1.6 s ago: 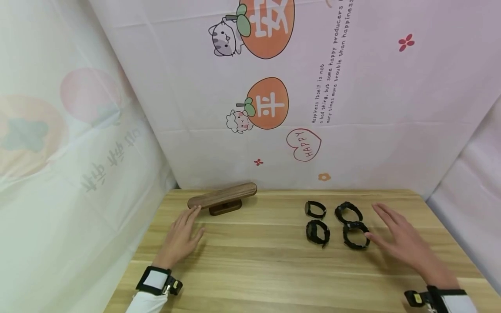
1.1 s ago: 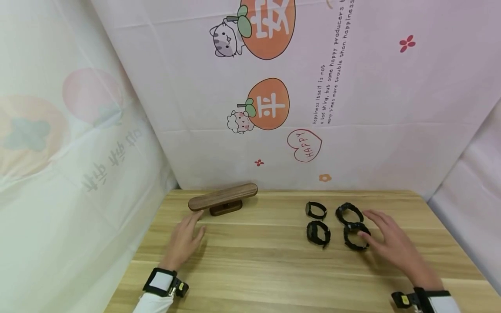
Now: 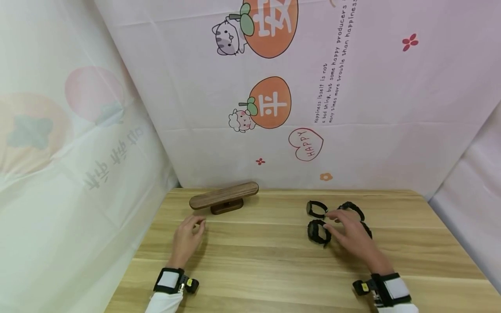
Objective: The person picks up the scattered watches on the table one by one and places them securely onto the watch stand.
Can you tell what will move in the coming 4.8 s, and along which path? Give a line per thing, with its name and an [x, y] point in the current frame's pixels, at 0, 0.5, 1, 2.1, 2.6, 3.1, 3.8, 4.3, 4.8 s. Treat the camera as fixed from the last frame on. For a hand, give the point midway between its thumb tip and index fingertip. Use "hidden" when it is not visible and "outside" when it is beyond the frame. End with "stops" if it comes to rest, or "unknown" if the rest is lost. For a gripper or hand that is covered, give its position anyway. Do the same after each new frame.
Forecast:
left hand: [210, 221] [210, 222] [208, 220] [205, 216] [203, 213] [200, 209] [198, 203] stops
right hand: [330, 222] [315, 220] [303, 216] [281, 205] [272, 201] [266, 195] [262, 188] stops

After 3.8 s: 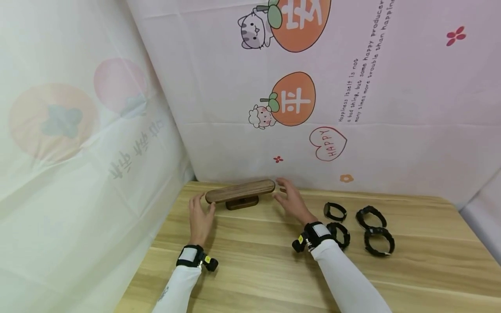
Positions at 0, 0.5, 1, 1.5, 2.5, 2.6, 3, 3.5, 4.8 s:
wooden watch stand: [240, 192] [240, 192] [241, 193] [242, 194] [250, 196] [250, 197] [255, 198] [261, 199] [274, 202]
left hand: [214, 198] [216, 198] [216, 199] [219, 200] [226, 201] [227, 201] [231, 201] [236, 201] [249, 202]
right hand: [279, 187] [278, 187] [278, 188] [278, 189] [286, 192] [287, 193] [291, 195] [297, 197] [313, 203]

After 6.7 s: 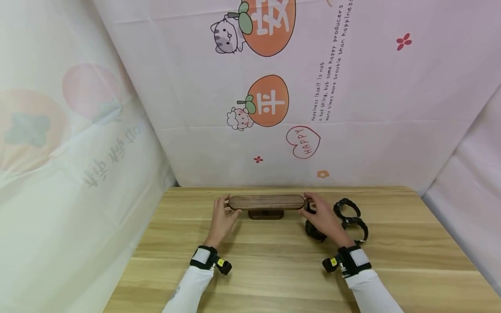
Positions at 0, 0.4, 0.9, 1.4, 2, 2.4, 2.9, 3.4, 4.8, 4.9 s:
right hand: [306, 203] [313, 213] [316, 224] [317, 225] [315, 225] [315, 224] [314, 225] [316, 224] [318, 219] [318, 219]

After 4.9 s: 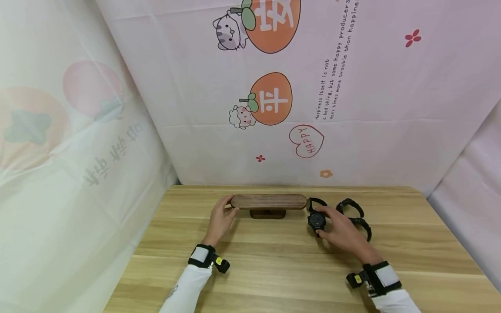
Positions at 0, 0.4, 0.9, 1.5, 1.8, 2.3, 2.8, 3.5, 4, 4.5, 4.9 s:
black round-faced watch: [317, 222] [317, 220] [316, 218] [316, 216] [315, 213] [315, 210] [313, 207] [309, 204] [307, 203] stops
right hand: [321, 219] [321, 218] [321, 216] [320, 214] [320, 213] [320, 210] [318, 205] [315, 203] [312, 202] stops

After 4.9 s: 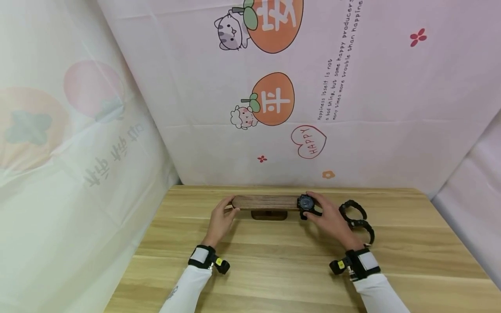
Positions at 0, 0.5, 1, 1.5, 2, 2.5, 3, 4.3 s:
black round-faced watch: [305, 203] [304, 203] [302, 203] [300, 203] [299, 203] [298, 203] [295, 203] [292, 203]
right hand: [310, 203] [309, 202] [308, 202] [306, 202] [304, 202] [302, 202] [300, 202] [297, 202]

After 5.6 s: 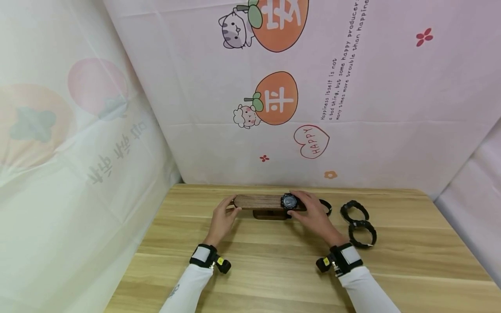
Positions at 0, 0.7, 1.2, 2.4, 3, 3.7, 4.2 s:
black round-faced watch: [289, 203] [284, 202] [282, 202] stops
right hand: [294, 202] [289, 202] [287, 202] [285, 202] [287, 202] [308, 205] [324, 206]

